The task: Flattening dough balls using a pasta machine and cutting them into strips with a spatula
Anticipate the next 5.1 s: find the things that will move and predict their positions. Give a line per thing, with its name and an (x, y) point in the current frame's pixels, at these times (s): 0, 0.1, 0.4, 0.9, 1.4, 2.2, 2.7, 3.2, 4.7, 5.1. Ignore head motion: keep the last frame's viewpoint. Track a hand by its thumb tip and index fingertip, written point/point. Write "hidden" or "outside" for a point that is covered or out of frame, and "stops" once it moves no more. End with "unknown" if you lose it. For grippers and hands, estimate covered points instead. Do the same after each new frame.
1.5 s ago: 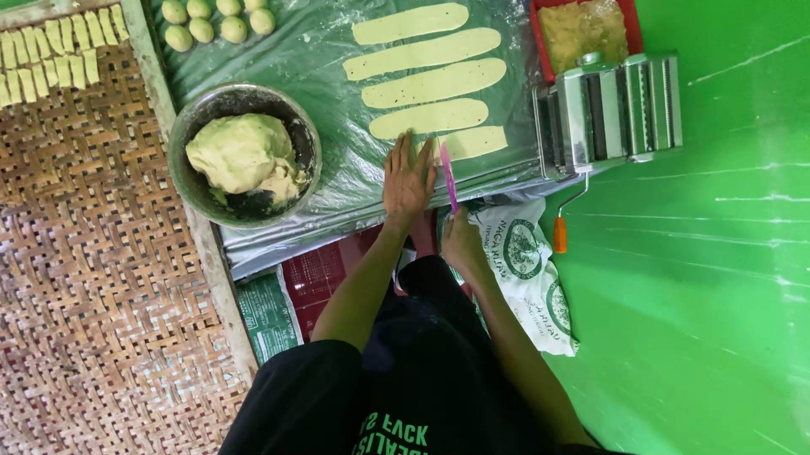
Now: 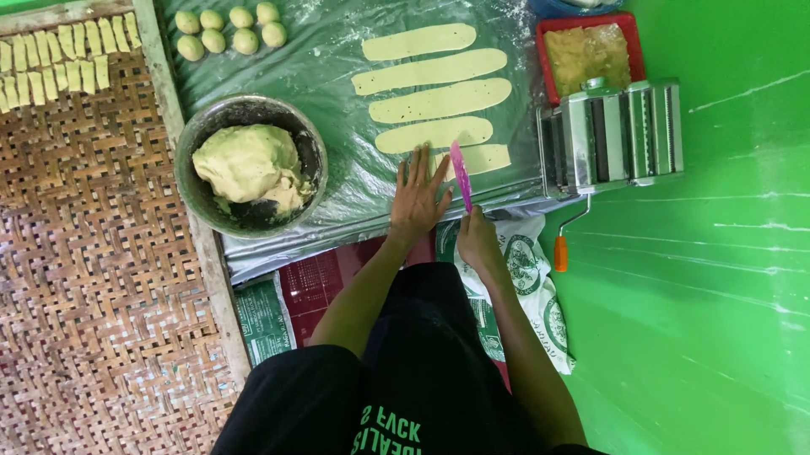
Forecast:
pink plastic spatula: (462, 177) (462, 178) (463, 176) (462, 176) (460, 177) (463, 190) (464, 193) (467, 205) (466, 173) (468, 177)
right hand: (466, 217)/(470, 208) (466, 216)/(471, 208) (465, 215)/(471, 209) (461, 217)/(464, 213) (459, 220)/(463, 212) (459, 230)/(460, 233) (461, 234)/(463, 237) (467, 247)/(471, 243) (463, 212)/(465, 213) (466, 215)/(468, 216)

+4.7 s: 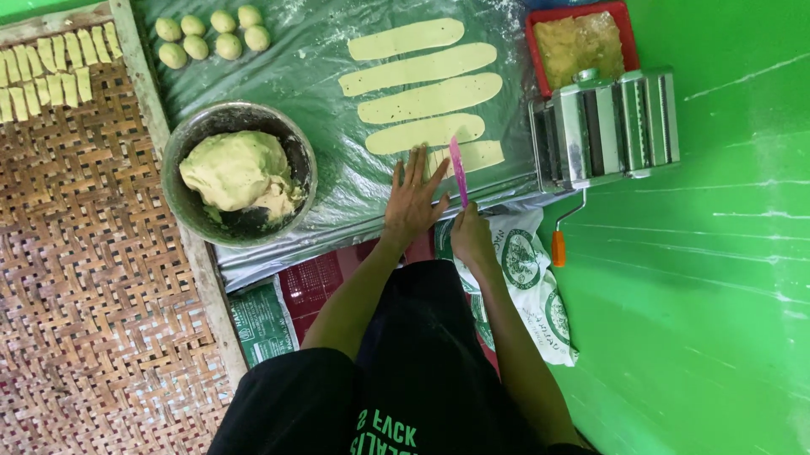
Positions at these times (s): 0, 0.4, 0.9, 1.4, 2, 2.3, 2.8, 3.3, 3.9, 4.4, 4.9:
pink plastic spatula: (459, 172) (461, 175) (460, 179) (461, 184) (464, 196) (465, 197) (467, 206) (474, 178) (469, 173) stops
left hand: (449, 194)/(449, 159) (449, 195)/(451, 160) (447, 196)/(443, 157) (448, 197)/(431, 156) stops
right hand: (457, 212)/(459, 211) (461, 215)/(462, 214) (462, 219)/(468, 214) (459, 226)/(462, 223) (461, 239)/(464, 235) (462, 240)/(464, 238) (466, 248)/(468, 247) (473, 216)/(476, 209) stops

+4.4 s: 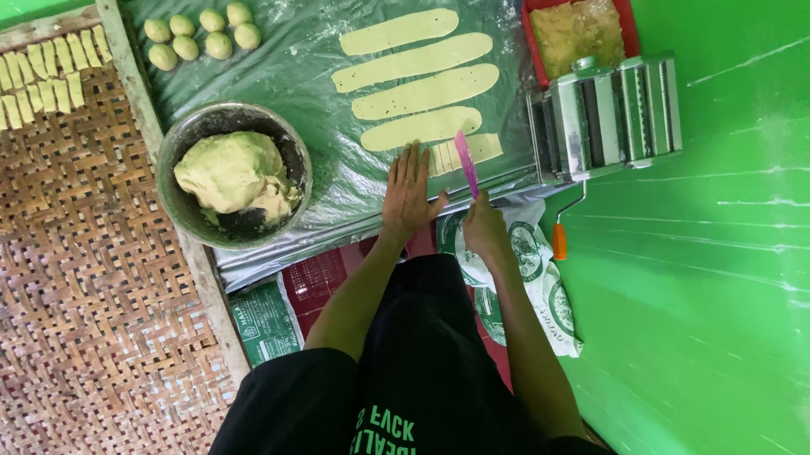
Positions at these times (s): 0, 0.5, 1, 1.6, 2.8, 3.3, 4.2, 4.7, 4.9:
pink plastic spatula: (467, 164) (467, 166) (470, 174) (471, 181) (481, 182) (480, 163) stops
left hand: (444, 192)/(428, 150) (445, 190)/(427, 149) (446, 190)/(427, 148) (444, 190)/(426, 148) (443, 190)/(427, 149) (443, 188)/(433, 153) (446, 184)/(432, 149) (463, 173)/(468, 150) (471, 173)/(474, 140)
right hand: (468, 205)/(472, 198) (469, 209)/(472, 202) (472, 214)/(474, 206) (473, 221)/(474, 214) (481, 222)/(485, 210) (479, 206)/(481, 197) (490, 199)/(488, 195) (484, 208)/(483, 199) (484, 210)/(483, 201)

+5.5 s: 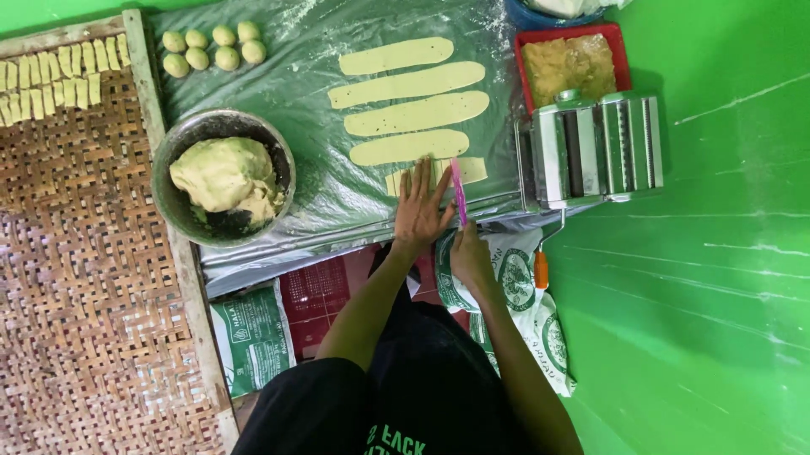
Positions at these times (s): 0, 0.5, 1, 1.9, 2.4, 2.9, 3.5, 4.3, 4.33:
right hand: (454, 235)/(455, 229) (455, 235)/(457, 233) (457, 246)/(461, 242) (468, 243)/(466, 245) (465, 221)/(466, 224) (465, 220)/(466, 226) (461, 234)/(466, 227) (463, 229)/(461, 234) (462, 229)/(461, 234)

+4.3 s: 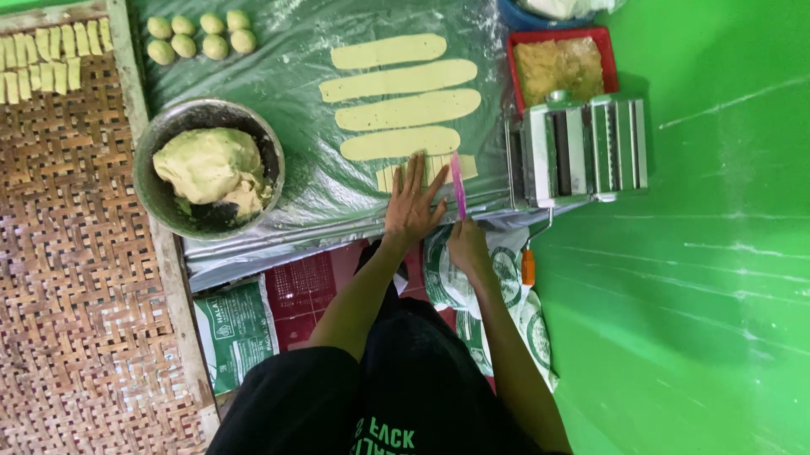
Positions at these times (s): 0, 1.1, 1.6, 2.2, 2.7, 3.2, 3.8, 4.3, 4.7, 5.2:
pink plastic spatula: (458, 186) (458, 203) (465, 216) (459, 182) (460, 182) (459, 181) (460, 181) (459, 177) (459, 183) (459, 200)
right hand: (452, 229)/(452, 234) (452, 240)/(453, 247) (463, 259)/(456, 267) (455, 222)/(453, 228) (452, 219)/(451, 226) (453, 218)/(452, 222) (450, 219)/(450, 223) (451, 214)/(450, 218) (453, 218)/(454, 223) (457, 237)/(455, 244)

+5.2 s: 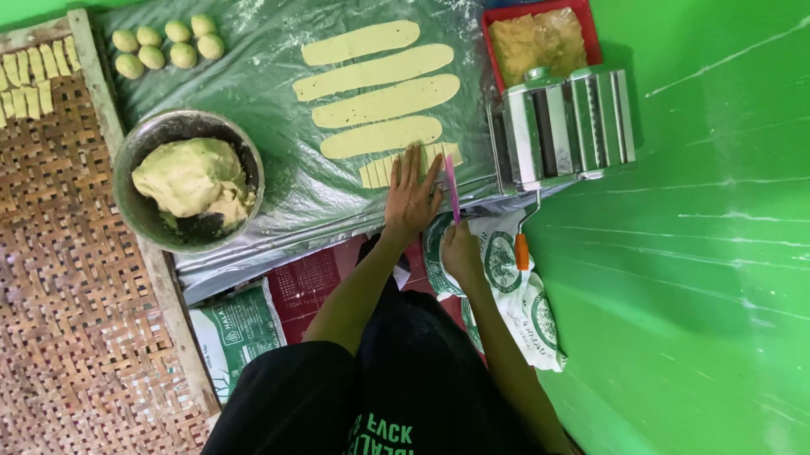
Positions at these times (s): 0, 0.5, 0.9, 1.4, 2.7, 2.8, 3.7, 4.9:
pink plastic spatula: (452, 188) (461, 169) (458, 165) (453, 167) (460, 178) (461, 176) (462, 171) (337, 160)
left hand: (440, 185)/(442, 153) (445, 187)/(453, 155) (447, 185)/(453, 153) (445, 183)/(451, 153) (449, 188)/(451, 156) (449, 186)/(453, 155) (361, 195)/(357, 173) (332, 161)/(327, 149)
right hand: (452, 227)/(450, 234) (457, 207)/(455, 214) (456, 202)/(455, 210) (454, 203)/(456, 209) (462, 210)/(457, 215) (459, 217)/(455, 222) (458, 211)/(459, 219) (334, 201)/(342, 201)

